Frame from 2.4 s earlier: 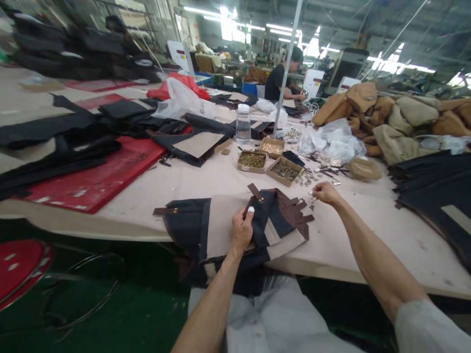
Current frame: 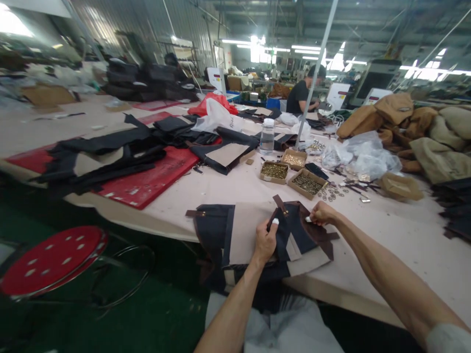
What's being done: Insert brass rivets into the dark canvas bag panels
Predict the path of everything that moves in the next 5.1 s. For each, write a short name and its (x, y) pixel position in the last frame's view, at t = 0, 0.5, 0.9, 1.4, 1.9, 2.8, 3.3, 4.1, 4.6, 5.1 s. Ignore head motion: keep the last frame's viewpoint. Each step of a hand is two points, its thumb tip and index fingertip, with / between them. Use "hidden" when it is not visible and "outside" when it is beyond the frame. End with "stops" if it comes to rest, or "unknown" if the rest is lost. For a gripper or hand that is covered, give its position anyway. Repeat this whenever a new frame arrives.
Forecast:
dark canvas panel with beige pocket: (278, 233) (279, 231) (280, 236) (281, 235) (280, 235) (281, 234) (280, 235) (334, 181) (334, 142) (334, 119)
left hand: (277, 221)/(280, 227) (280, 220)/(282, 227) (280, 223)/(282, 229) (279, 224)/(281, 230) (279, 223)/(280, 232) (279, 223)/(279, 232) (274, 226)/(285, 222) (257, 230)/(256, 221) (265, 227)/(265, 217) (266, 225)/(266, 215)
right hand: (310, 221)/(313, 221) (311, 221)/(315, 220) (316, 220)/(315, 219) (314, 224)/(313, 224) (312, 221)/(312, 223) (309, 221)/(314, 220) (311, 201)/(314, 207) (351, 154)/(356, 162) unknown

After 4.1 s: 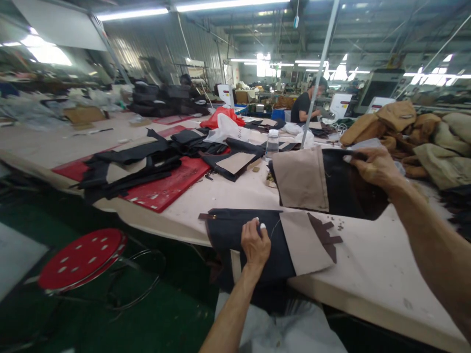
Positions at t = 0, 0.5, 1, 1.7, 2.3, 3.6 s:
dark canvas panel with beige pocket: (327, 182) (330, 149) (332, 128) stops
dark canvas panel with beige flap: (265, 244) (265, 244) (265, 244) (265, 231) (266, 235) (265, 235)
left hand: (263, 227)/(262, 219) (271, 227)/(270, 217) (271, 225)/(271, 215) (281, 228)/(279, 219) (303, 237)/(304, 229) (302, 236)/(303, 227)

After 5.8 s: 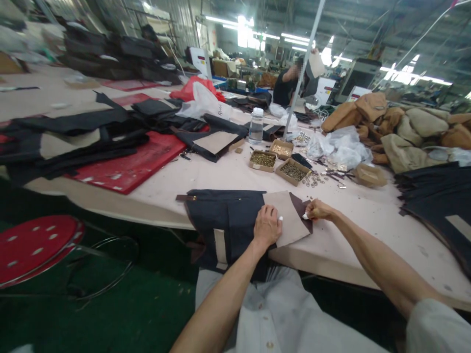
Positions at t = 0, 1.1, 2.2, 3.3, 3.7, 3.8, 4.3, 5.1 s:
right hand: (306, 218)/(310, 217) (322, 204)/(322, 204) (322, 207)/(323, 209) (308, 213)/(308, 212) (306, 213)/(308, 213) (306, 214)/(308, 214) (308, 222)/(307, 222) (309, 217)/(306, 216)

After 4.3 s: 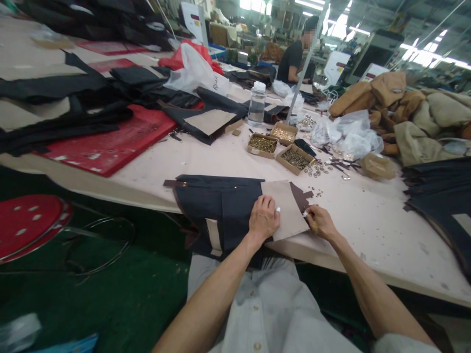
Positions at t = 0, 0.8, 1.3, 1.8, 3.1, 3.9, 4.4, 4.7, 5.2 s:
dark canvas panel with beige flap: (241, 210) (243, 209) (243, 209) (245, 210) (246, 210) (255, 207) (238, 217) stops
left hand: (278, 211)/(278, 203) (278, 211)/(279, 204) (279, 210)/(280, 203) (280, 213)/(281, 205) (293, 229)/(291, 219) (262, 181)/(263, 177) (275, 214)/(278, 202) (279, 202)/(280, 198) (292, 219)/(287, 211)
right hand: (308, 216)/(307, 216) (310, 211)/(307, 210) (308, 210)/(309, 210) (312, 210)/(317, 211) (310, 206)/(315, 206) (320, 213)/(320, 215) (305, 209)/(302, 208) (306, 196)/(303, 195) (305, 198)/(303, 198)

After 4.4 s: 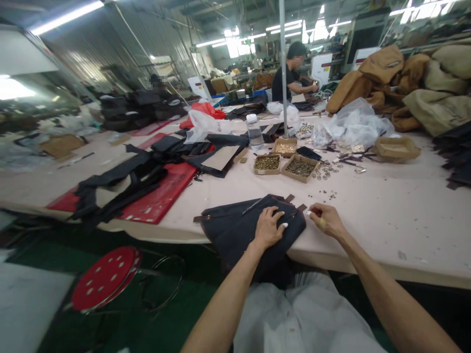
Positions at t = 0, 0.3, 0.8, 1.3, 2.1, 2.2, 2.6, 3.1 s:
left hand: (284, 225)/(285, 214) (285, 214)/(285, 209) (301, 227)/(295, 220) (304, 221)/(298, 218) (286, 221)/(288, 214) (286, 220)/(288, 214) (292, 217)/(292, 216) (287, 210)/(285, 215)
right hand: (313, 214)/(311, 214) (314, 201)/(311, 200) (313, 203)/(313, 203) (314, 204)/(312, 205) (314, 211)/(313, 210) (312, 212)/(312, 210) (289, 212)/(290, 209) (294, 211)/(295, 209)

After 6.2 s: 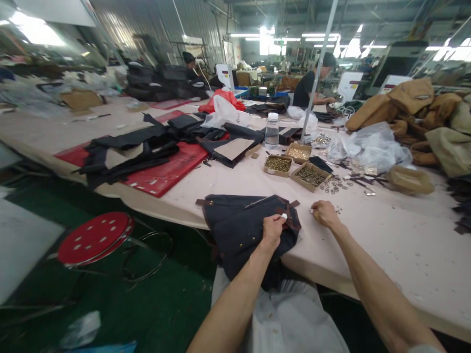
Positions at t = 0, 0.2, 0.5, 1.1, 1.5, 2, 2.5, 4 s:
left hand: (289, 216)/(287, 220) (288, 216)/(287, 220) (289, 215)/(287, 220) (286, 218)/(284, 219) (286, 219)/(284, 218) (288, 219)/(286, 219) (288, 220)/(287, 219) (297, 235)/(302, 227)
right hand: (316, 212)/(311, 211) (315, 216)/(310, 214) (314, 216)/(310, 212) (300, 215)/(302, 211) (292, 215)/(293, 211) (293, 216)/(295, 212) (295, 219)/(295, 213) (341, 217)/(340, 214)

